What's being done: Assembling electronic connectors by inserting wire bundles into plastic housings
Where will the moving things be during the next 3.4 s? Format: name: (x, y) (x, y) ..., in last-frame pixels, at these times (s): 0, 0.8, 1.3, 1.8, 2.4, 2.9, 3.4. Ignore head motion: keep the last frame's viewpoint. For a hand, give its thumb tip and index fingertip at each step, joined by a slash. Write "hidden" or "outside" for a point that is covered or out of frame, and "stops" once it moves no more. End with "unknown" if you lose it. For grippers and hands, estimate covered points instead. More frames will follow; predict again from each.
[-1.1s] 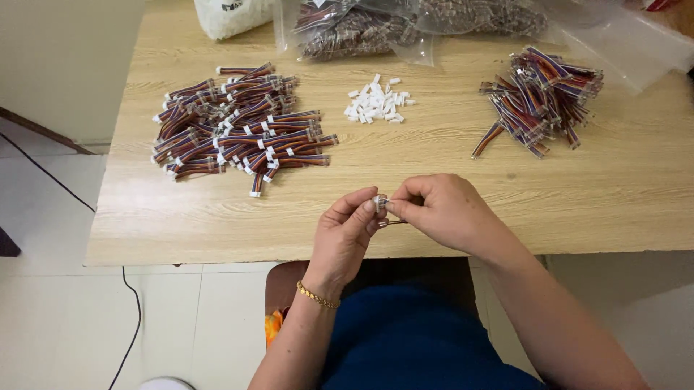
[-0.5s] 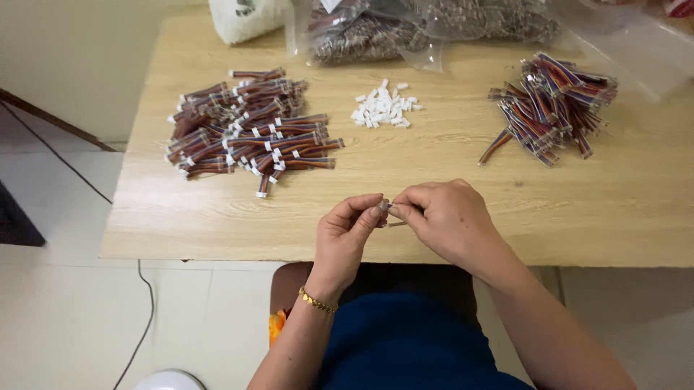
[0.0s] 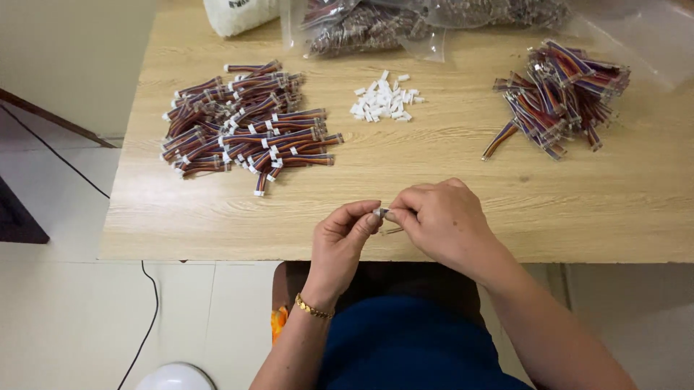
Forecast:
multicolored ribbon wire: (390, 218) (384, 205) (385, 209) (383, 208) (378, 205) (390, 205) (387, 174)
white plastic connector housing: (377, 211) (374, 202) (373, 202) (372, 202) (369, 198) (381, 197) (370, 164)
left hand: (374, 215)/(375, 202) (370, 204)/(373, 192) (372, 205)/(374, 194) (369, 206)/(372, 193) (364, 200)/(369, 189) (380, 199)/(384, 191) (364, 167)/(367, 156)
right hand: (392, 211)/(400, 218) (386, 205)/(390, 211) (385, 207)/(389, 215) (384, 214)/(384, 219) (380, 206)/(379, 212) (390, 198)/(397, 209) (395, 180)/(389, 183)

